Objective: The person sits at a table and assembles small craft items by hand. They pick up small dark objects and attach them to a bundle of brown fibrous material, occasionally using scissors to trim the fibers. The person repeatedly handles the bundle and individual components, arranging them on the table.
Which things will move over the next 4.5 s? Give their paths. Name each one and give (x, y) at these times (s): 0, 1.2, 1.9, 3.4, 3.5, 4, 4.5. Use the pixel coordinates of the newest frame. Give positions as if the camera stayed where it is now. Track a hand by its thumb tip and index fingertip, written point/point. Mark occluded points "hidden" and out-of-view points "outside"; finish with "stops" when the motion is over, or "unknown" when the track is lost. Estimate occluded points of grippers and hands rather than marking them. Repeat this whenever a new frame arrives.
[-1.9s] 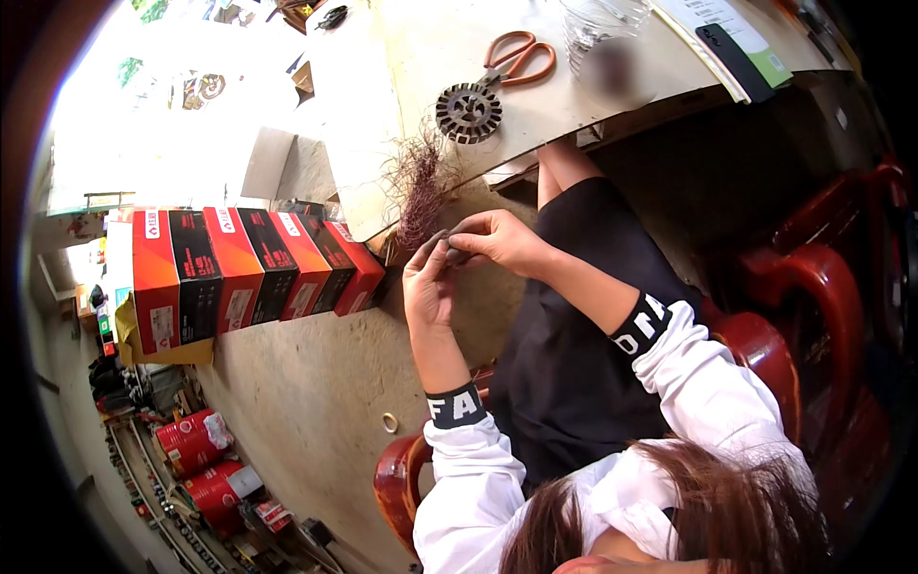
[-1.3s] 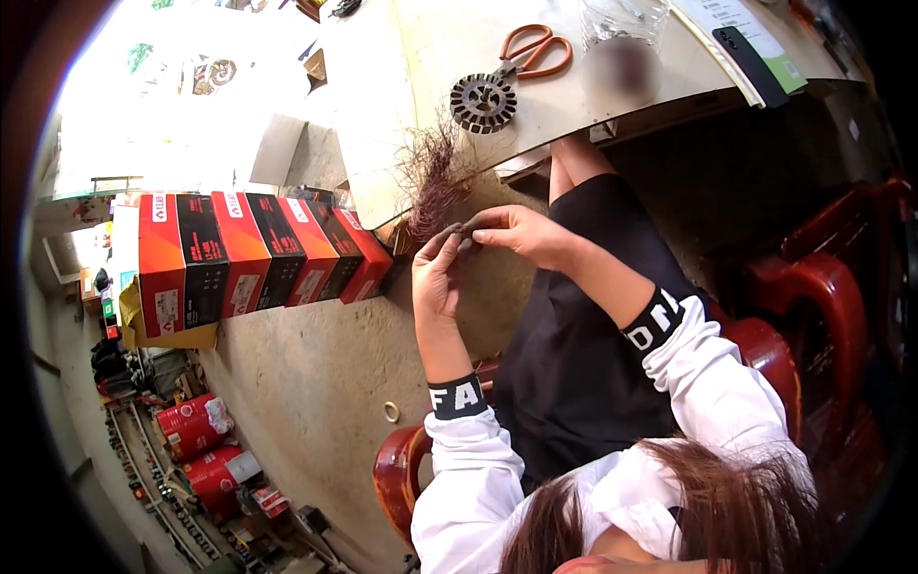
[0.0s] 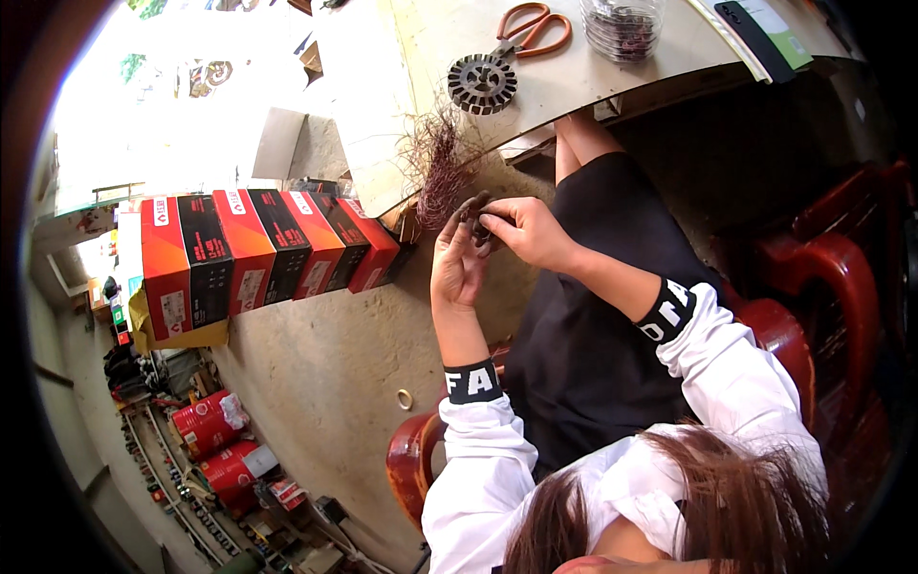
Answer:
tangled bundle of brown wire fibers: (439, 175) (439, 175) (439, 175) (375, 167) (374, 167) (404, 168) (404, 168)
small dark wire coil: (476, 221) (476, 221) (470, 224) (382, 222) (384, 221) (373, 235) (379, 243)
left hand: (465, 224)/(469, 199) (467, 218)/(467, 205) (456, 221)/(458, 209) (366, 217)/(379, 218) (366, 217)/(380, 218) (352, 238)/(362, 231) (362, 252)/(372, 243)
right hand: (485, 221)/(479, 227) (485, 223)/(476, 235) (480, 241)/(485, 240) (392, 135)/(391, 131) (393, 137)/(389, 130) (527, 38)/(518, 29) (543, 50)/(556, 38)

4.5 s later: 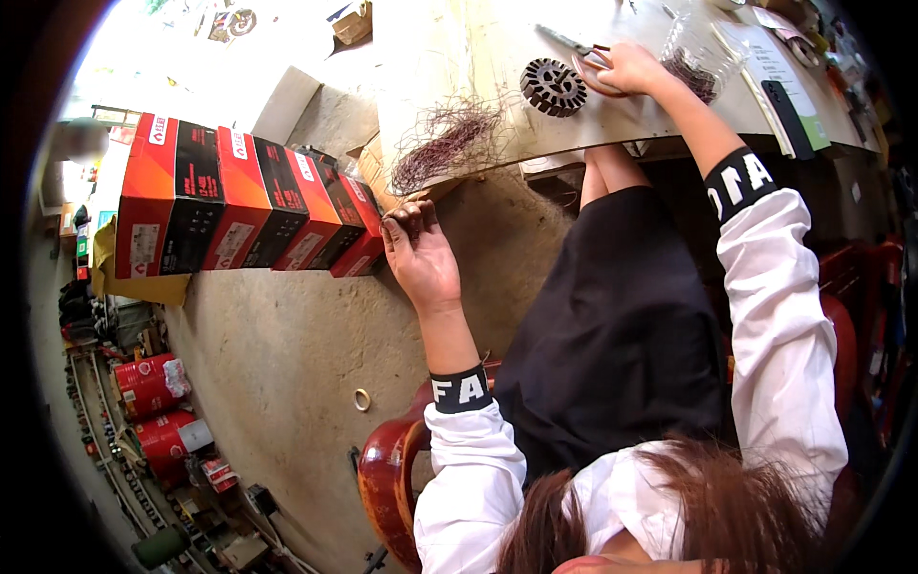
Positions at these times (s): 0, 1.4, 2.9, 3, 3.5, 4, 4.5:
orange-handled scissors: (588, 56) (481, 197) (586, 58) (587, 60) (612, 79) stops
small dark wire coil: (406, 220) (411, 226) (442, 290) (455, 298) (504, 397) (557, 490) (555, 477)
left hand: (385, 226)/(398, 218) (397, 225)/(410, 223) (420, 297)/(430, 281) (428, 305)/(439, 284) (493, 422)/(496, 371) (539, 484)/(538, 466) (542, 501)/(553, 496)
right hand: (604, 76)/(618, 69) (469, 210)/(507, 228) (577, 88)/(593, 85) (581, 86)/(596, 84) (548, 368)/(533, 342) (584, 503)/(571, 507) (584, 476)/(597, 474)

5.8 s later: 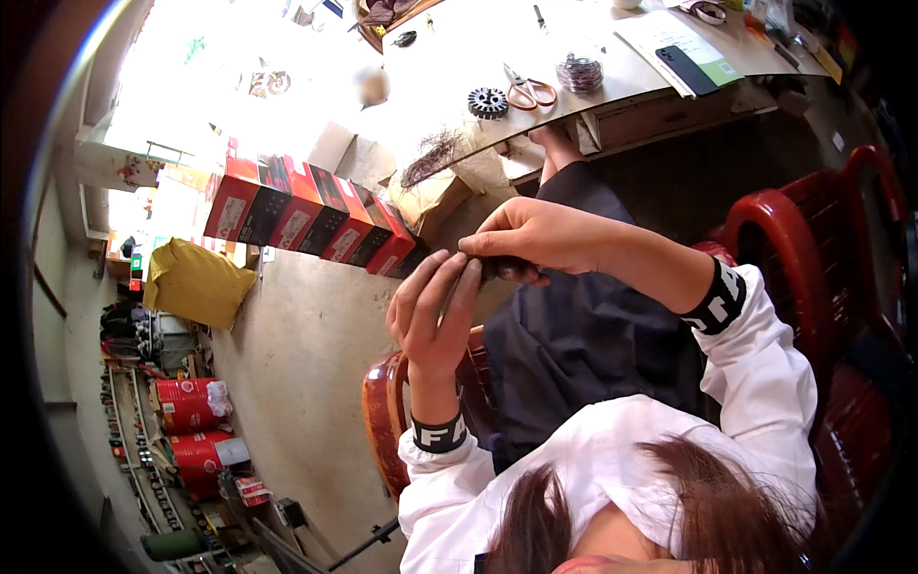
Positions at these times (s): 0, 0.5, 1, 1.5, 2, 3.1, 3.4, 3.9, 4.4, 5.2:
small dark wire coil: (491, 264) (491, 262) (469, 271) (465, 273) (474, 275) (470, 238) (492, 189) hidden hidden hidden
left hand: (470, 274)/(470, 264) (478, 289)/(479, 274) (455, 286)/(451, 276) (445, 270)/(444, 267) (466, 289)/(464, 280) (459, 249)/(451, 229) (479, 213)/(475, 197) (486, 259)/(483, 246) (494, 280)/(489, 270) (459, 211)/(451, 202)
right hand: (461, 235)/(485, 270) (463, 229)/(489, 272) (475, 275)/(484, 285) (490, 279)/(481, 269) (511, 269)/(487, 261) (478, 243)/(495, 223) (505, 183)/(509, 174) (570, 35)/(584, 30) (499, 442)/(513, 414) (460, 454)/(467, 430)

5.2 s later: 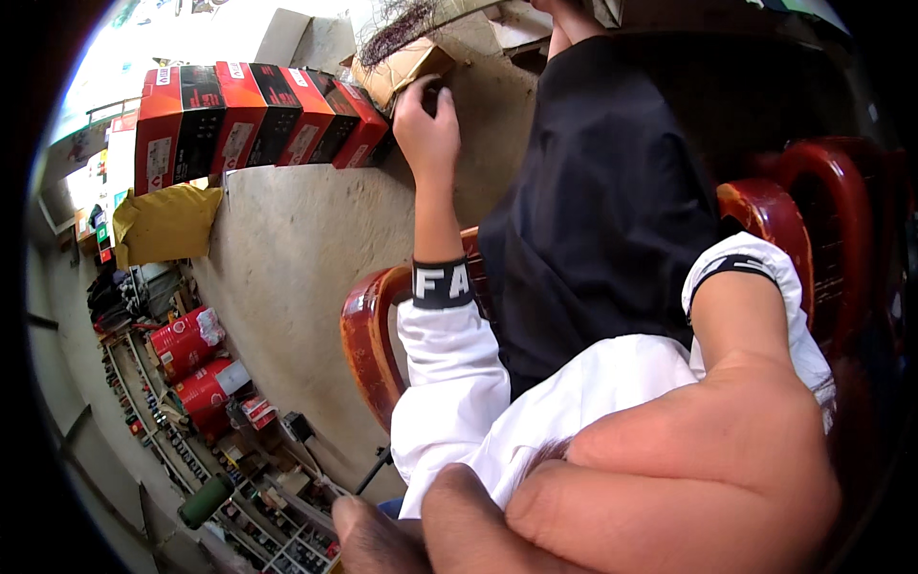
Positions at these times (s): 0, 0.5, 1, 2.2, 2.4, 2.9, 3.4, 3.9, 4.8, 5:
tangled bundle of brown wire fibers: (397, 32) (397, 32) (419, 31) (375, 175) (381, 170) (380, 171) (391, 198) (414, 213) (431, 216) (432, 224)
left hand: (442, 93)/(430, 82) (412, 50)/(360, 35) (412, 55)/(385, 50) (411, 202)/(412, 194) (418, 199)/(413, 189) (419, 198)/(408, 186) (437, 244)/(417, 225) (462, 254)/(400, 234) (370, 285)/(363, 266) (372, 287)/(363, 268)
right hand: (496, 556)/(507, 550) (477, 531)/(486, 520) (467, 520)/(475, 508) (476, 568)/(480, 571) (472, 569)/(475, 572) (428, 554)/(430, 561) (468, 287)/(464, 257) (459, 230)/(453, 204) (494, 207)/(476, 197) (494, 216)/(477, 205)

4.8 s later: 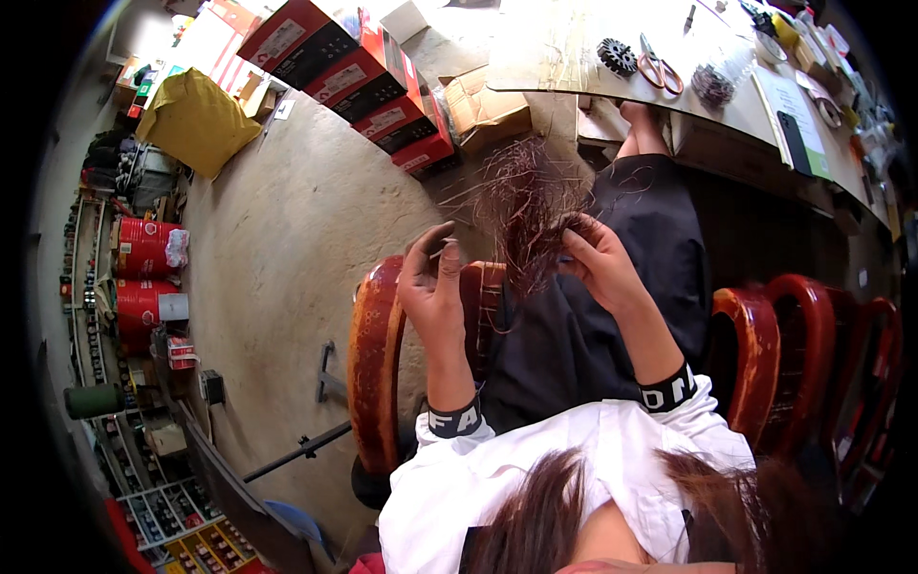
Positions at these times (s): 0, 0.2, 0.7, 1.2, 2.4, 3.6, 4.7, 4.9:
tangled bundle of brown wire fibers: (528, 215) (527, 220) (508, 246) (478, 240) (481, 235) (482, 247) (461, 230) (464, 225)
left hand: (451, 244)/(444, 229) (453, 246)/(445, 230) (504, 266)/(492, 224) (487, 252)/(478, 225) (486, 249)/(473, 225) (475, 256)/(483, 234) (479, 242)/(459, 211) (479, 243)/(457, 212)
right hand: (567, 235)/(555, 222) (566, 241)/(554, 229) (548, 251)/(539, 236) (572, 240)/(588, 216) (545, 208)/(547, 192) (488, 217)/(493, 191) (475, 272)/(507, 215) (488, 258)/(508, 223)

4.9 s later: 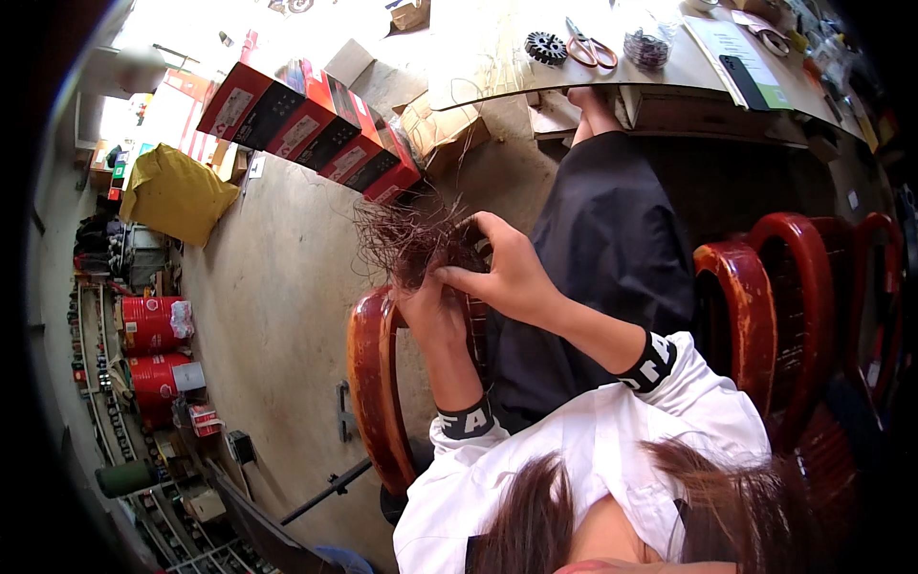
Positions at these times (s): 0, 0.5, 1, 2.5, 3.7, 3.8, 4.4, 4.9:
tangled bundle of brown wire fibers: (423, 244) (417, 253) (407, 251) (366, 196) (556, 21) (552, 24) (603, 20) (516, 11)
left hand: (440, 258)/(416, 234) (410, 249)/(394, 237) (389, 262)/(377, 238) (348, 209)/(343, 196) (291, 241)/(305, 234) (282, 250)/(295, 244) (276, 293)/(281, 288) (312, 236)/(304, 223)
right hand: (450, 270)/(463, 233) (466, 228)/(468, 223) (478, 210)/(470, 202) (544, 131)/(537, 113) (599, 17)/(581, 23) (607, 17)/(590, 24) (632, 18)/(612, 21) (561, 12)/(537, 15)

